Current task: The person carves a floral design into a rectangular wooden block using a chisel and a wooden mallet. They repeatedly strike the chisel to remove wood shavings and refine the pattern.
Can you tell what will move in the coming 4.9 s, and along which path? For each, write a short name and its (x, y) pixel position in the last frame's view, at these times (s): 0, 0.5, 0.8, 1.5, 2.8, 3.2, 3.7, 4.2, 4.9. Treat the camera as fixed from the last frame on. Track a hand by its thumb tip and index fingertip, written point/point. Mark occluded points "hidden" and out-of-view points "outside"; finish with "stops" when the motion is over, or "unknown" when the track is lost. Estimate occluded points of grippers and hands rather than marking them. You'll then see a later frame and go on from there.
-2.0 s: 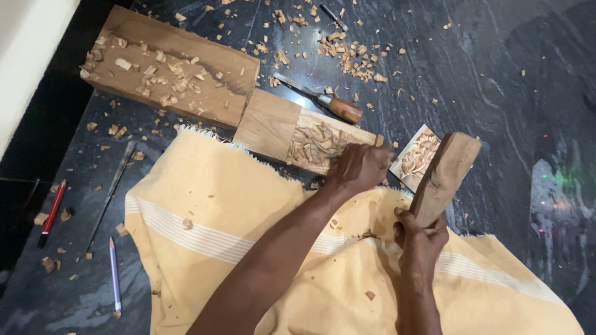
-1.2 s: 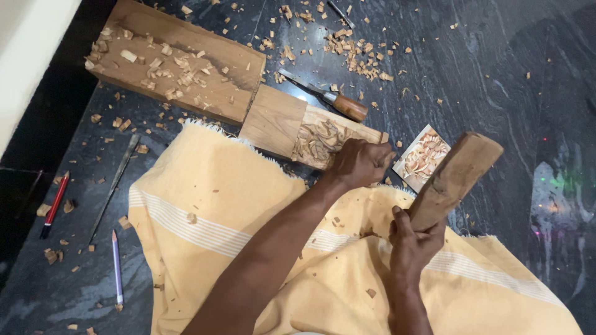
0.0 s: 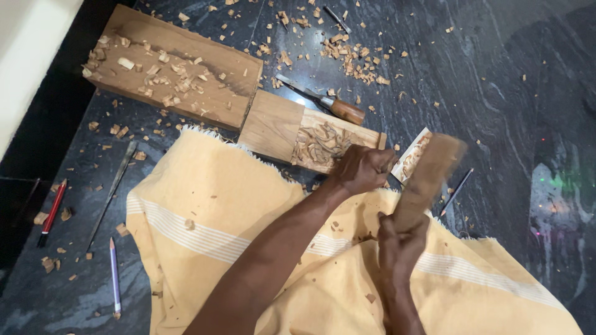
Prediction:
wooden mallet: (425, 186) (421, 186) (405, 182) (398, 181) (456, 198) (433, 195) (388, 190) (383, 183) (379, 186)
narrow carving chisel with dull brown handle: hidden hidden (381, 163) (382, 164) (398, 168) (397, 143) (305, 109) (320, 116) (323, 141)
left hand: (388, 169)/(386, 162) (378, 170)/(383, 165) (382, 168)/(383, 158) (381, 167)/(381, 159) (399, 175)/(398, 172) (397, 144)/(404, 137) (307, 86)/(303, 89) (326, 111)/(327, 99) (330, 147)/(328, 133)
right hand: (384, 212)/(402, 211) (380, 214)/(395, 212) (376, 213)/(391, 208) (370, 213)/(381, 205) (422, 218)/(425, 219) (410, 214)/(409, 215) (370, 213)/(375, 211) (364, 213)/(369, 210) (360, 212)/(365, 208)

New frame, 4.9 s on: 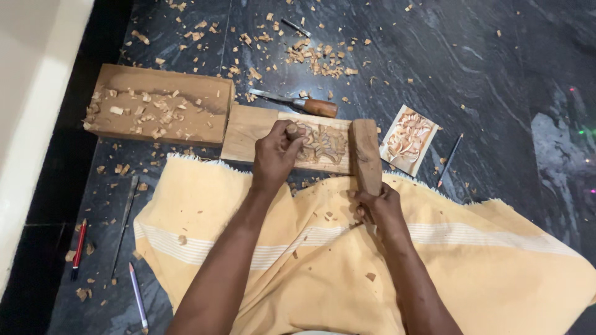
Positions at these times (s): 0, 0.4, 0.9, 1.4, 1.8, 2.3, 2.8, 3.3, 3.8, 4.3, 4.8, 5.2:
wooden mallet: (367, 164) (368, 162) (369, 163) (373, 149) (349, 158) (406, 155) (404, 156) (389, 157) (337, 169) (407, 160) (390, 160) (386, 155)
narrow carving chisel with dull brown handle: (294, 133) (296, 132) (300, 134) (309, 141) (314, 149) (286, 135) (293, 135) (302, 140) (291, 134) (279, 127) (295, 131) (305, 136)
left hand: (303, 137)/(297, 124) (302, 140)/(301, 137) (306, 138)/(296, 146) (310, 147)/(308, 142) (311, 154)/(315, 145) (296, 137)/(296, 133) (302, 140)/(302, 138) (308, 142)/(306, 145) (312, 154)/(313, 148) (285, 125)/(283, 121) (296, 139)/(306, 128) (303, 150)/(315, 144)
right hand: (353, 193)/(359, 189) (354, 193)/(361, 190) (354, 193)/(361, 188) (359, 189)/(379, 178) (352, 195)/(380, 182) (383, 194)/(412, 190) (382, 194)/(408, 189) (372, 199)/(402, 193) (352, 204)/(371, 200) (382, 196)/(399, 199) (373, 198)/(393, 195) (370, 200)/(399, 190)

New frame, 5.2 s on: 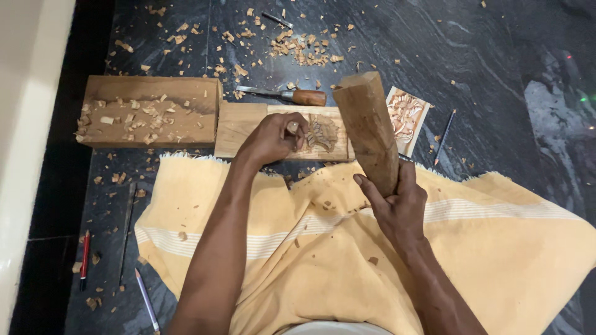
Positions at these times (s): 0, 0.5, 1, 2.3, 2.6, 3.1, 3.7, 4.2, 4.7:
wooden mallet: (369, 134) (370, 129) (333, 135) (331, 130) (382, 136) (369, 150) stops
narrow carving chisel with dull brown handle: (293, 129) (289, 124) (291, 132) (296, 126) (252, 101) (242, 116) (243, 116) (240, 115) (254, 97)
left hand: (293, 142)/(303, 136) (288, 137)/(301, 131) (297, 146)/(301, 137) (297, 134)/(305, 128) (267, 101)/(265, 95) (239, 92)/(243, 95) (245, 89)/(245, 95) (228, 87)/(238, 90) (255, 76)/(258, 72)
right hand: (359, 178)/(386, 166) (359, 178)/(389, 165) (342, 174)/(365, 161) (339, 166)/(362, 151) (367, 167)/(377, 169) (364, 163)/(360, 171) stops

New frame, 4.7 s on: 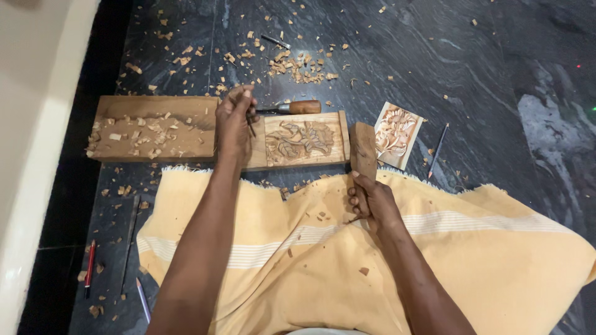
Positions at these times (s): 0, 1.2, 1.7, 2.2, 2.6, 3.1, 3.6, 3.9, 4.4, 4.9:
wooden mallet: (363, 163) (361, 162) (360, 162) (386, 130) (381, 90) (290, 88) (383, 103) (415, 108) (321, 103) (403, 84)
narrow carving chisel with dull brown handle: (248, 114) (252, 122) (265, 138) (278, 138) (283, 138) (283, 138) (272, 135) (282, 135) (289, 134) (281, 132)
left hand: (249, 94)/(251, 91) (258, 123)/(258, 119) (271, 136)/(269, 135) (286, 139)/(286, 138) (293, 141)/(292, 139) (291, 144)/(293, 139) (281, 135)/(281, 132) (291, 136)/(291, 133) (295, 140)/(299, 135) (287, 132)/(285, 118)
right hand: (357, 175)/(354, 183) (356, 174)/(354, 180) (354, 174)/(352, 181) (361, 171)/(372, 171) (362, 154)/(399, 136) (331, 145)/(351, 115) (364, 160)/(392, 151) (386, 165)/(411, 163) (344, 151)/(360, 126) (379, 144)/(413, 130)

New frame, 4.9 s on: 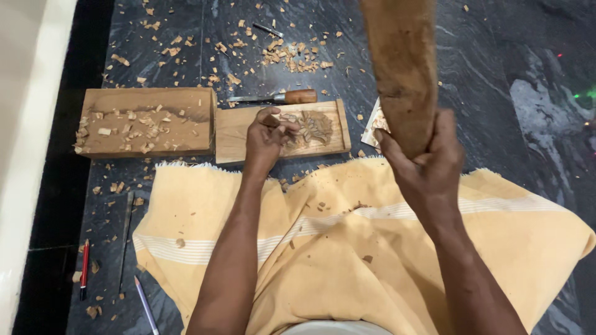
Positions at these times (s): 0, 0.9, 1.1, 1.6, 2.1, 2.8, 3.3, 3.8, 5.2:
wooden mallet: (404, 73) (315, 112) (329, 85) (377, 99) (389, 63) (355, 90) (384, 67) (341, 49) (317, 97)
narrow carving chisel with dull brown handle: (277, 126) (293, 125) (294, 123) (284, 121) (290, 120) (277, 120) (286, 121) (294, 116) (293, 120)
left hand: (283, 125)/(281, 111) (293, 129)/(298, 123) (293, 132)/(296, 126) (288, 124)/(290, 114) (290, 127)/(298, 119) (284, 122)/(285, 117) (290, 123)/(292, 120) (295, 126)/(299, 128) (294, 128)/(296, 129)
right hand: (380, 134)/(414, 119) (345, 137)/(362, 119) (340, 139)/(363, 125) (369, 154)/(402, 146) (358, 115)/(391, 106) (355, 142)/(382, 127) (369, 127)/(404, 115) (351, 107)/(368, 88) (357, 129)/(360, 107)

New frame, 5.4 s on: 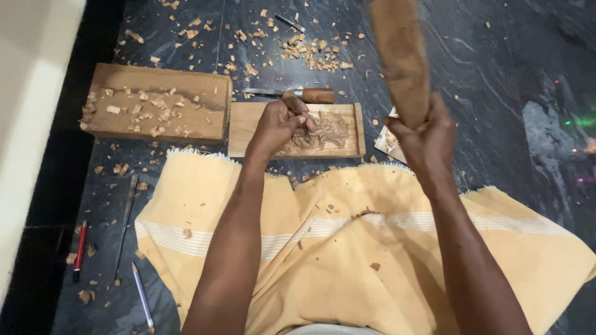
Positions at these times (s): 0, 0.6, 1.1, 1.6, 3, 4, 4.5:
wooden mallet: (402, 61) (407, 53) (382, 74) (449, 51) (406, 75) (369, 92) (419, 110)
narrow carving chisel with dull brown handle: (296, 108) (313, 117) (295, 106) (310, 117) (312, 121) (301, 117) (303, 113)
left hand: (303, 115)/(306, 114) (311, 129)/(315, 127) (302, 118)/(305, 118) (310, 127)/(315, 127) (306, 131)/(318, 129) (304, 127)/(308, 126) (304, 119)/(310, 113)
right hand: (386, 119)/(409, 100) (383, 98)/(403, 82) (386, 131)/(409, 113) (405, 108)/(439, 85) (385, 139)/(415, 127) (375, 143)/(393, 121) (382, 158)/(402, 149)

